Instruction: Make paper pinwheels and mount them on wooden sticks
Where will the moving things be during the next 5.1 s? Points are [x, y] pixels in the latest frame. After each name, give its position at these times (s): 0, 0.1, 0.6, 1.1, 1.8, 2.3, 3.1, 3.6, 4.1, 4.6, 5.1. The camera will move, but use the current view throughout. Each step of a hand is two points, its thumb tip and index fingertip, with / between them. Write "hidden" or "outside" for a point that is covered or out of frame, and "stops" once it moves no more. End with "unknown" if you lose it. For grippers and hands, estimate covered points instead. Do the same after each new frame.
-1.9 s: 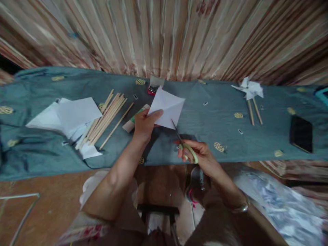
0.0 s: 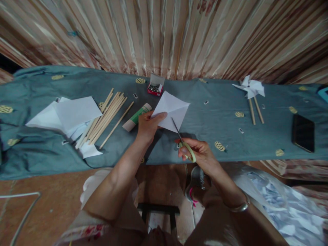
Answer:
creased white paper square: [171, 111] [171, 112] [171, 112] [172, 112] [172, 113] [170, 111] [181, 128] [182, 124] [184, 114] [177, 114] [163, 103]
scissors with light green handles: [182, 142] [182, 142] [182, 142] [182, 142] [182, 141] [183, 145] [216, 124] [201, 126] [200, 121] [196, 122] [182, 145]
left hand: [168, 113]/[165, 114] [168, 114]/[165, 114] [169, 114]/[166, 114] [169, 115]/[166, 115] [168, 115]/[167, 115] [168, 113]/[164, 114] [179, 129]/[175, 128] [179, 118]/[178, 117] [189, 132]/[184, 126] [183, 126]/[180, 125] [171, 112]/[165, 113]
right hand: [180, 148]/[176, 143] [180, 148]/[175, 144] [179, 148]/[176, 143] [180, 148]/[176, 143] [179, 148]/[176, 143] [179, 152]/[176, 146] [203, 134]/[208, 123] [191, 133]/[197, 124] [187, 127]/[195, 120] [183, 128]/[189, 121] [176, 152]/[174, 147]

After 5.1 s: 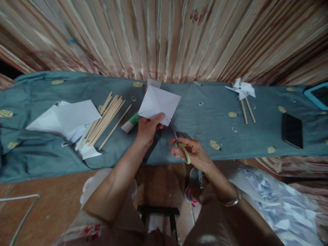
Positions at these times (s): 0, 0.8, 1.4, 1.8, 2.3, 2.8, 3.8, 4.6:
creased white paper square: [159, 105] [164, 108] [165, 108] [167, 109] [168, 109] [169, 109] [169, 111] [169, 113]
left hand: [167, 113]/[162, 114] [169, 118]/[167, 119] [170, 121]/[167, 119] [171, 122]/[168, 122] [171, 123]/[169, 124] [173, 124]/[169, 124] [174, 125]/[170, 126] [174, 126]/[170, 128]

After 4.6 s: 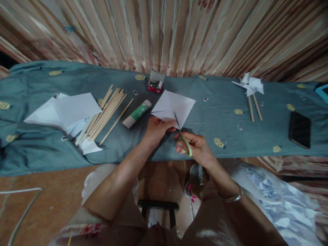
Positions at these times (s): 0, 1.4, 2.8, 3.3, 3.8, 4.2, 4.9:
creased white paper square: [173, 108] [172, 107] [188, 117] [205, 108] [179, 107] [160, 99] [163, 103]
scissors with light green handles: [181, 136] [182, 136] [206, 114] [224, 107] [196, 111] [183, 134] [180, 139]
left hand: [178, 122]/[173, 124] [178, 121]/[173, 122] [181, 127]/[181, 130] [184, 126]/[183, 129] unknown
right hand: [175, 143]/[175, 140] [175, 144]/[174, 142] [191, 116]/[196, 115] [204, 110]/[213, 114] [183, 111]/[186, 114] [182, 137]/[173, 137] [177, 146]/[172, 145]

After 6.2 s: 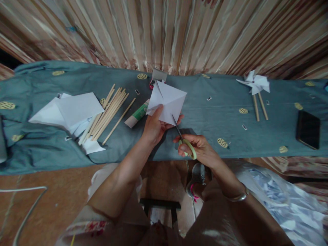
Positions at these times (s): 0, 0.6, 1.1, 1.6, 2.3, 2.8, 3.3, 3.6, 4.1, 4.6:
scissors with light green handles: [182, 139] [182, 138] [183, 139] [183, 138] [183, 138] [183, 137] [183, 138] [183, 138] [184, 141] [202, 140]
left hand: [162, 106]/[170, 102] [166, 106]/[169, 101] [166, 108]/[172, 103] [167, 109]/[174, 104] [168, 109]/[175, 106] [169, 108]/[175, 106] [169, 109]/[175, 106] [169, 110]/[175, 106] [167, 107]/[172, 103] [161, 106]/[167, 101]
right hand: [178, 147]/[175, 143] [178, 146]/[176, 143] [177, 146]/[176, 143] [176, 146]/[176, 143] [176, 147]/[177, 144] [175, 147]/[177, 144] [174, 147]/[177, 143] [173, 147]/[177, 143] [179, 148]/[177, 147] [202, 147]/[193, 147]

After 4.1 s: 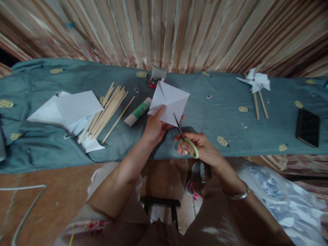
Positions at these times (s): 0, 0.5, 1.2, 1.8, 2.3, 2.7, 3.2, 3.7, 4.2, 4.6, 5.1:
creased white paper square: [169, 103] [164, 101] [185, 127] [179, 110] [180, 105] [165, 96] [172, 100] [173, 102] stops
scissors with light green handles: [184, 139] [202, 138] [213, 119] [205, 112] [201, 116] [185, 139] stops
left hand: [167, 105]/[172, 101] [161, 104]/[166, 100] [183, 124]/[181, 122] [188, 122]/[183, 121] [180, 117]/[175, 116] [167, 108]/[164, 112] [173, 112]/[170, 109] [174, 113]/[171, 111] stops
right hand: [179, 146]/[177, 145] [202, 145]/[193, 145] [197, 127]/[202, 119] [189, 114]/[197, 111] [187, 118]/[191, 115] [178, 142]/[176, 144] stops

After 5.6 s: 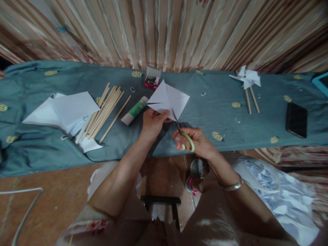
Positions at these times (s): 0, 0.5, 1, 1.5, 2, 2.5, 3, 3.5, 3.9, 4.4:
creased white paper square: [169, 101] [170, 102] [170, 103] [171, 103] [170, 103] [169, 102] [165, 103] [175, 121] [175, 122] [169, 120]
scissors with light green handles: [181, 133] [182, 132] [182, 132] [181, 131] [181, 132] [181, 131] [187, 139] [210, 123] [205, 115] [205, 115]
left hand: [170, 112]/[168, 109] [172, 113]/[169, 112] [173, 113]/[170, 112] [173, 113]/[171, 113] [174, 114]/[171, 112] [172, 113]/[170, 110] [170, 112]/[165, 107] [173, 129]/[169, 117] [160, 123]/[164, 116] [169, 135]/[173, 128]
right hand: [174, 137]/[174, 141] [174, 135]/[174, 140] [173, 136]/[175, 140] [173, 135]/[175, 140] [172, 136]/[175, 140] [170, 137]/[174, 139] [179, 148]/[181, 149] [211, 128]/[217, 118] [200, 125]/[194, 119] [174, 126]/[172, 117]

